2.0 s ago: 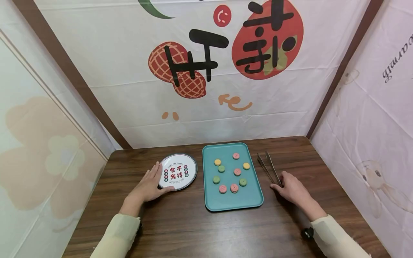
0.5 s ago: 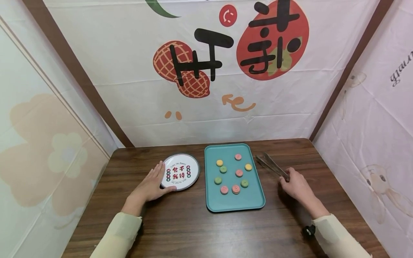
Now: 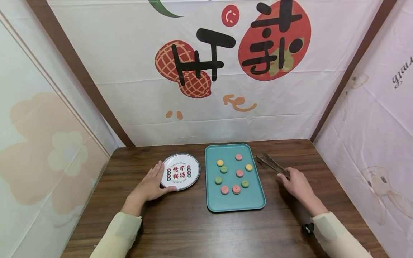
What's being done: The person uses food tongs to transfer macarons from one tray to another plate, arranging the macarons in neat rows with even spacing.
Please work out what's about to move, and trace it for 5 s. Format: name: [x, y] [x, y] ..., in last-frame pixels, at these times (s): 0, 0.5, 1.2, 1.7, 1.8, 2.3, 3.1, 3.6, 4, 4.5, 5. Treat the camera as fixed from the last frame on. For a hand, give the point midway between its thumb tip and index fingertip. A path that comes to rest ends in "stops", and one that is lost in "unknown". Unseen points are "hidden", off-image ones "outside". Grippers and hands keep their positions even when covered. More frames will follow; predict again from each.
metal food tongs: [273, 165] [272, 162] [259, 159] [251, 159] [250, 160] [245, 161] [241, 163] [238, 164] [237, 164] stops
right hand: [273, 173] [274, 168] [261, 164] [251, 164] [250, 164] [243, 164] [240, 166] [237, 167] [236, 166] stops

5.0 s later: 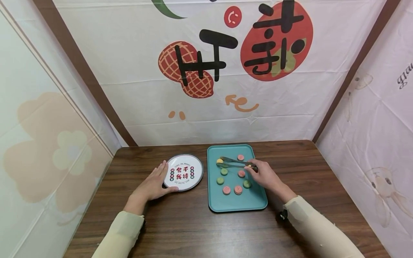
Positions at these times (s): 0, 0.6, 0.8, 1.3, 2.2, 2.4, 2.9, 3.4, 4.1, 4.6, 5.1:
metal food tongs: [236, 163] [231, 162] [228, 162] [221, 162] [212, 163] [209, 163] [203, 163] [200, 163] [196, 164] [193, 164] [191, 164]
yellow macaron: [220, 161] [214, 160] [211, 160] [204, 160] [194, 162] [191, 163] [186, 163] [183, 163] [179, 164] [178, 165] [176, 165]
right hand: [235, 167] [231, 165] [228, 165] [222, 165] [212, 165] [209, 164] [203, 165] [199, 165] [194, 164] [192, 164] [190, 166]

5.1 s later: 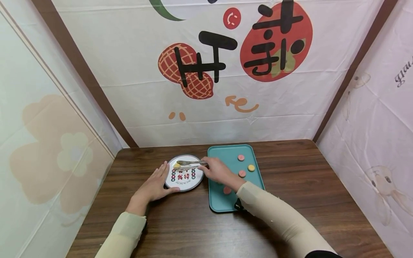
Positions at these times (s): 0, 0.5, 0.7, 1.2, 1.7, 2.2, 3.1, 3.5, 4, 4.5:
metal food tongs: [192, 165] [193, 165] [194, 164] [204, 163] [210, 163] [219, 164] [233, 167] [239, 170] [242, 173] [243, 173]
right hand: [191, 167] [191, 167] [194, 166] [203, 164] [210, 166] [219, 167] [233, 170] [238, 173] [242, 176] [243, 176]

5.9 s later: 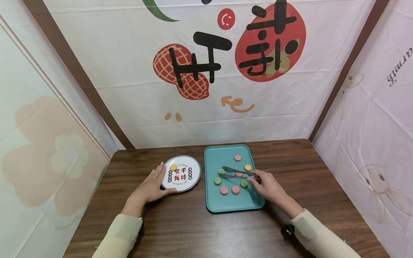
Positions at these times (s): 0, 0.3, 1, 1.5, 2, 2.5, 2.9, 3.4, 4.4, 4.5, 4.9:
metal food tongs: [239, 173] [239, 173] [238, 172] [235, 172] [231, 170] [225, 168] [220, 168] [214, 167] [206, 164] [205, 164] [202, 164]
green macaron: [222, 171] [222, 171] [220, 171] [218, 170] [213, 168] [207, 167] [202, 167] [197, 166] [188, 164] [188, 164] [185, 164]
right hand: [239, 176] [238, 177] [237, 177] [235, 176] [230, 174] [225, 171] [219, 171] [214, 169] [205, 165] [204, 164] [200, 164]

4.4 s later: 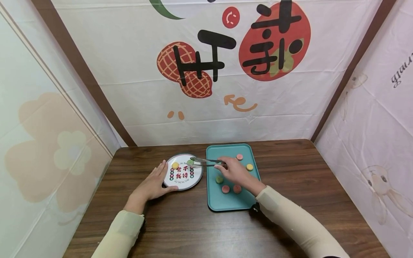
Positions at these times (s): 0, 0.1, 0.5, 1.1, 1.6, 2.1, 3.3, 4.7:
metal food tongs: [208, 163] [207, 163] [204, 162] [201, 162] [198, 163] [198, 163] [208, 164] [228, 161]
right hand: [207, 163] [206, 163] [202, 163] [199, 165] [197, 165] [197, 165] [206, 166] [227, 164]

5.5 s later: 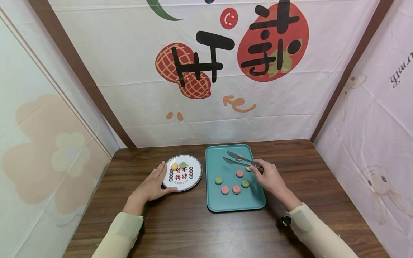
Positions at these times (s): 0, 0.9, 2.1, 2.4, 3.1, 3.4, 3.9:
metal food tongs: [243, 161] [253, 160] stops
right hand: [242, 164] [251, 165] stops

